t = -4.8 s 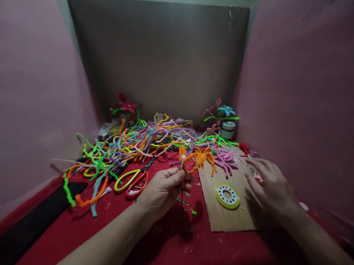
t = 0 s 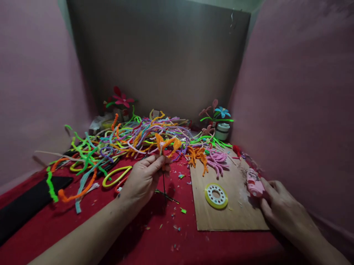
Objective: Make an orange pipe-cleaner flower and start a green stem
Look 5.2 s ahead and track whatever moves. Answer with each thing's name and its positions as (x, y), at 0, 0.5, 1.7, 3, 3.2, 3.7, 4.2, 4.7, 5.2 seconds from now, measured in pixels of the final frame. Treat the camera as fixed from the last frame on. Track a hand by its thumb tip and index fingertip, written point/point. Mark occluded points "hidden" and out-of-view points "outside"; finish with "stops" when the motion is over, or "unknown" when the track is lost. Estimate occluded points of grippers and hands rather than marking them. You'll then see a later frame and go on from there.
orange pipe-cleaner flower on wire stem: (162, 146) (169, 149) (177, 157) (179, 159) (178, 159) (179, 159) (181, 157) (190, 164) (178, 157)
pink hot glue gun: (257, 186) (262, 198) stops
left hand: (167, 159)/(168, 160) (173, 165)/(176, 169) (176, 172)/(178, 175) (178, 176)/(179, 185) (179, 176)/(180, 185) (178, 176)/(176, 186) (176, 176)/(179, 183) (184, 186)/(189, 183) (177, 176)/(178, 183)
right hand: (263, 194)/(257, 184) (192, 172)/(188, 168) (180, 170)/(176, 169) (175, 173)/(175, 170) (176, 174)/(175, 171) (176, 175)/(177, 168) (177, 172)/(178, 168) (184, 186)/(186, 180) (198, 158)/(193, 154)

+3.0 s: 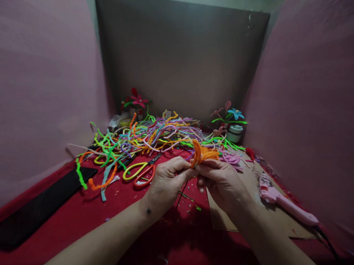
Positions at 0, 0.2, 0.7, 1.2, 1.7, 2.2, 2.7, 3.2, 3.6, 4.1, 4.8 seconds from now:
orange pipe-cleaner flower on wire stem: (199, 155) (198, 156) (198, 156) (200, 154) (209, 161) (198, 154) (190, 149) (187, 149) (193, 153) (196, 155) (193, 152)
orange pipe-cleaner petal: hidden hidden hidden hidden hidden hidden (213, 154) (208, 158) (207, 162) (208, 163) (207, 160)
left hand: (198, 171)/(199, 180) (199, 172)/(200, 180) (198, 172)/(196, 182) (196, 172)/(199, 179) (204, 181)/(209, 179) (198, 171)/(199, 178) (193, 162)/(193, 169) (193, 162)/(193, 164) (197, 167)/(198, 174) (199, 169)/(199, 177) (198, 167)/(197, 174)
right hand: (196, 168)/(195, 166) (196, 170)/(195, 167) (196, 171)/(196, 164) (197, 168)/(197, 164) (204, 182)/(205, 177) (217, 156)/(210, 153) (218, 159)/(215, 157) (219, 156)/(217, 151) (218, 159)/(216, 157) (218, 166)/(217, 161) (262, 184)/(254, 174)

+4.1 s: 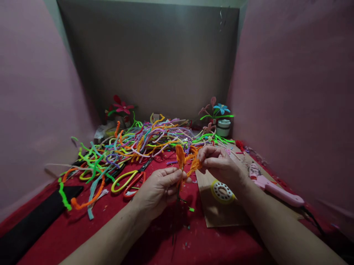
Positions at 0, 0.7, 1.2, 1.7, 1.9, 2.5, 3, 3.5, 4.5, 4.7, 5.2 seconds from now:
orange pipe-cleaner flower on wire stem: (181, 158) (177, 155) (178, 155) (177, 154) (170, 149) (156, 145) stops
pink hot glue gun: (271, 188) (271, 188) (265, 184) (257, 164) (252, 152) (184, 160) (184, 161) stops
orange pipe-cleaner petal: (194, 163) (192, 161) (192, 161) (190, 159) (185, 152) (169, 145) (167, 146) stops
left hand: (184, 171)/(186, 179) (183, 169)/(184, 176) (183, 168)/(184, 175) (180, 166)/(183, 172) (175, 162)/(177, 167) (163, 154)/(163, 158) stops
right hand: (204, 165)/(202, 161) (250, 176)/(241, 166) (266, 187)/(265, 185) unknown

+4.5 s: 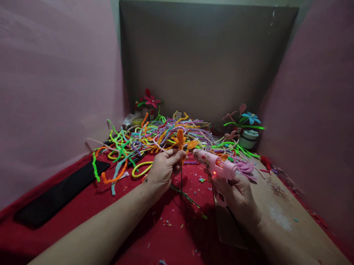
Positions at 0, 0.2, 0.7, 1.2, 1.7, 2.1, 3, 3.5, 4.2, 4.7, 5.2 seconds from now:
orange pipe-cleaner flower on wire stem: (180, 141) (180, 141) (181, 141) (181, 141) (180, 141) (181, 141) (181, 140) (182, 140) (185, 143) (185, 144) (192, 147)
pink hot glue gun: (218, 166) (219, 166) (218, 166) (218, 166) (218, 167) (218, 167) (244, 173) (287, 196) (293, 207) stops
orange pipe-cleaner petal: (192, 146) (192, 146) (192, 146) (192, 146) (192, 145) (192, 145) (192, 145) (194, 144) (201, 148) (200, 144) (202, 143)
left hand: (187, 151)/(185, 155) (187, 151)/(185, 155) (188, 152)/(185, 155) (187, 152)/(185, 157) (187, 151)/(184, 157) (187, 151)/(185, 157) (188, 152)/(186, 154) (190, 153)/(186, 152) (191, 155)/(190, 157) (191, 154)/(189, 156) (192, 159)/(190, 165)
right hand: (213, 178)/(215, 187) (213, 177)/(218, 188) (212, 178)/(215, 185) (213, 177)/(214, 185) (212, 178)/(212, 182) (212, 179)/(215, 188) (241, 180)/(239, 175) (288, 201)/(286, 199) (195, 159)/(194, 158) (194, 154)/(195, 156) (196, 155)/(195, 160)

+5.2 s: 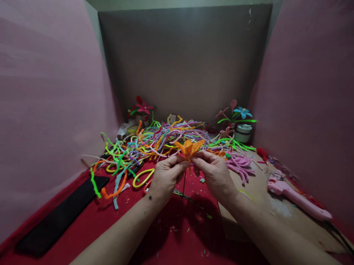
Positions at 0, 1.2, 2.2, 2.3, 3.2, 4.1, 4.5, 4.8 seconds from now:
orange pipe-cleaner flower on wire stem: (188, 151) (192, 153) (204, 151) (204, 150) (207, 165) (205, 151) (200, 152) (199, 152)
orange pipe-cleaner petal: (197, 146) (201, 148) (216, 156) (215, 154) (219, 162) (214, 157) (211, 153) (210, 153)
left hand: (190, 162)/(188, 168) (196, 166)/(192, 174) (202, 164)/(207, 168) (204, 165)/(208, 167) (204, 179)/(207, 181) (202, 165)/(201, 171) (201, 166)/(203, 165) (202, 165)/(203, 163)
right hand: (193, 158)/(193, 163) (195, 162)/(196, 167) (201, 161)/(200, 165) (202, 160)/(200, 164) (205, 177)/(202, 180) (202, 159)/(202, 158) (203, 160)/(200, 163) (202, 160)/(200, 166)

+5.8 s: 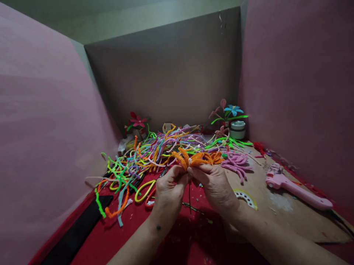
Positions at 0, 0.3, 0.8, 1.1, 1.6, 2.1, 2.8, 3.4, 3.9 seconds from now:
orange pipe-cleaner flower on wire stem: (189, 160) (188, 160) (187, 163) (190, 162) (191, 164) (190, 164) (188, 163) (187, 167) (187, 169)
left hand: (191, 176)/(192, 177) (187, 175)/(193, 175) (183, 177)/(189, 173) (186, 180)/(192, 181) (188, 180)/(191, 181) (184, 179)/(188, 183) (183, 179)/(185, 180) (180, 181)/(183, 187) (181, 179)/(183, 185)
right hand: (189, 169)/(189, 177) (189, 169)/(185, 173) (187, 173)/(184, 180) (189, 171)/(187, 177) (190, 170)/(189, 177) (188, 174)/(183, 177) (187, 174)/(182, 175) (185, 179)/(181, 181) (185, 180)/(183, 184)

